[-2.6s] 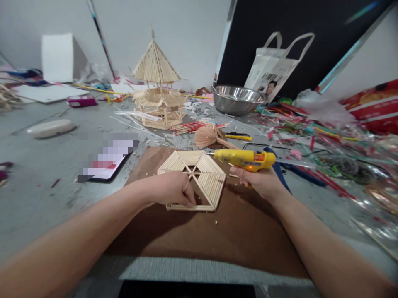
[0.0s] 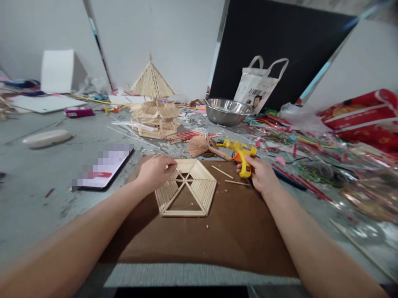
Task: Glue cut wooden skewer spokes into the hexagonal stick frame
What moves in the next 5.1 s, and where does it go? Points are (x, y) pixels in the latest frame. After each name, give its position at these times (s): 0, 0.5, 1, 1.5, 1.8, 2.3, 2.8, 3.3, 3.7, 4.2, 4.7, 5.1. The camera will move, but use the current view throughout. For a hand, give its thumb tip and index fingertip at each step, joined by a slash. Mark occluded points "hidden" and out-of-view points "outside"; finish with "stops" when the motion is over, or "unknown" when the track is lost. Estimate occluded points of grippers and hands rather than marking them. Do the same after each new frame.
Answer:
yellow hot glue gun: (240, 154) (236, 148) (214, 148) stops
wooden skewer piece: (237, 183) (237, 183) (237, 183) (226, 183) (216, 175) (194, 183) (190, 198) (186, 204) (185, 206) stops
left hand: (174, 166)/(176, 167) (173, 160)/(174, 161) (174, 163)/(176, 164) (176, 165)/(179, 166) (187, 174)/(187, 176) (192, 182)/(184, 192) (188, 203)/(190, 203) (182, 207)/(186, 209) (181, 208)/(184, 211) stops
right hand: (244, 156)/(244, 157) (240, 152)/(238, 151) (214, 150)/(216, 150) (233, 183)/(228, 183) (221, 179)/(214, 177) (206, 187)/(202, 185) (201, 199)/(199, 203) (201, 204)/(199, 208) (203, 206)/(199, 210) (206, 207)/(198, 211) (207, 208)/(204, 211) (207, 207)/(205, 210)

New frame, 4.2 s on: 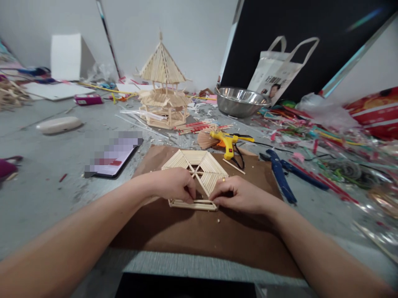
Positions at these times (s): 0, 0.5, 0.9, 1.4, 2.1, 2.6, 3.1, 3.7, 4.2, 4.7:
blue pipe cutter: (277, 168) (277, 168) (277, 168) (277, 168) (277, 168) (289, 155) (299, 144) (297, 122) (273, 139) (274, 140)
wooden skewer piece: (200, 201) (201, 201) (201, 201) (205, 199) (215, 181) (206, 161) (206, 156) hidden hidden (236, 198)
left hand: (191, 202)/(195, 203) (190, 201)/(195, 203) (190, 201)/(194, 204) (200, 196)/(201, 199) (210, 184)/(205, 190) (202, 163)/(199, 170) (201, 157)/(199, 166) (205, 162)/(204, 171) (213, 176)/(211, 181) (225, 194)/(224, 200)
right hand: (218, 201)/(209, 205) (219, 203)/(216, 205) (219, 201)/(217, 205) (220, 200)/(215, 202) (227, 179)/(223, 179) unknown

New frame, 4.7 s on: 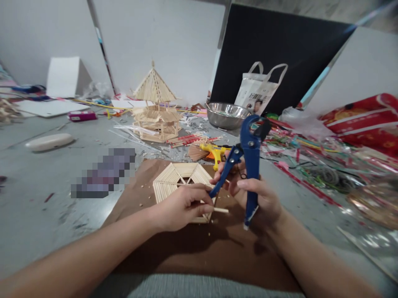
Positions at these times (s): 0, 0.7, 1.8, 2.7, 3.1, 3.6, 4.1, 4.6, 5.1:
blue pipe cutter: (250, 154) (214, 172) (206, 180) (205, 179) (207, 180) (208, 181) (206, 179) (207, 180) (207, 182)
wooden skewer piece: (216, 209) (193, 170) (194, 173) (193, 172) (195, 173) (195, 177) (193, 173) (195, 175) (194, 179)
left hand: (211, 206)/(211, 212) (193, 171)/(190, 180) (195, 174)/(192, 183) (192, 175)/(195, 178) (199, 177)/(201, 183) (196, 177)/(193, 187) (193, 177)/(197, 179) (197, 180)/(198, 190) (195, 182)/(196, 191)
right hand: (239, 181)/(224, 166) (220, 188)/(216, 166) (215, 196)/(209, 176) (214, 195)/(209, 181) (216, 196)/(208, 176) (216, 198)/(209, 180) (215, 195)/(209, 181) (215, 196)/(208, 176) (215, 198)/(207, 180)

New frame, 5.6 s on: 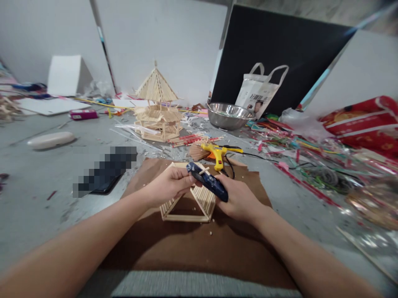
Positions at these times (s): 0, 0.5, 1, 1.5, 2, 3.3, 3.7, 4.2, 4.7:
left hand: (198, 179)/(199, 189) (199, 179)/(203, 184) (199, 179)/(198, 189) (196, 182)/(198, 191) (201, 177)/(200, 183) (197, 183)/(197, 193) (197, 183)/(197, 194) (203, 180)/(200, 190) (200, 184)/(198, 199)
right hand: (217, 197)/(212, 186) (217, 195)/(210, 177) (217, 196)/(209, 179) (218, 199)/(209, 184) (217, 196)/(213, 186) (218, 199)/(208, 179) (220, 200)/(211, 187) (220, 196)/(208, 171) (224, 189)/(218, 160)

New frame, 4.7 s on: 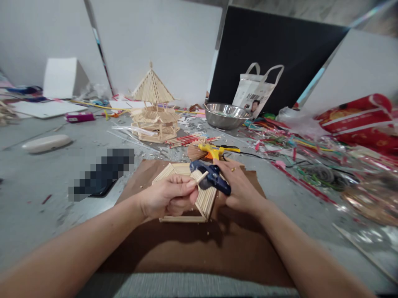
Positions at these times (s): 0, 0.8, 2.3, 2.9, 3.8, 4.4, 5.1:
blue pipe cutter: (213, 176) (256, 164) (250, 170) stops
wooden skewer piece: (197, 182) (195, 184) (198, 187) (197, 186) (195, 194) (182, 210) (188, 212)
left hand: (196, 184)/(194, 200) (195, 184)/(190, 192) (196, 189)/(190, 197) (195, 189)/(189, 196) (195, 194)/(200, 194) (192, 205)/(190, 206) (189, 210)/(187, 213)
right hand: (221, 189)/(215, 161) (251, 160)/(258, 154) (203, 190)/(203, 192) (203, 189)/(204, 194) (219, 190)/(218, 191) (206, 202)/(205, 205) (206, 201)/(203, 201)

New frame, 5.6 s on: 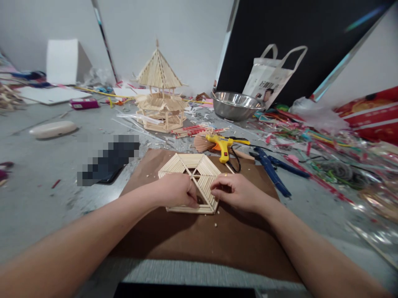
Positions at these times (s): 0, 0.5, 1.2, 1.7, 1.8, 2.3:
yellow hot glue gun: (223, 145) (223, 145) (224, 141) (245, 144) (245, 148) (231, 173)
wooden skewer piece: (195, 205) (195, 206) (198, 178) (187, 158) (185, 157) (181, 153)
left hand: (196, 205)/(196, 206) (196, 205)/(194, 205) (196, 183)/(195, 186) (190, 155)/(185, 159) (188, 154)/(184, 157) (183, 149)/(179, 155)
right hand: (215, 192)/(211, 192) (234, 161)/(232, 160) (221, 152)/(224, 153) (243, 155)/(243, 165) (239, 164)/(238, 163) (218, 185)/(223, 180)

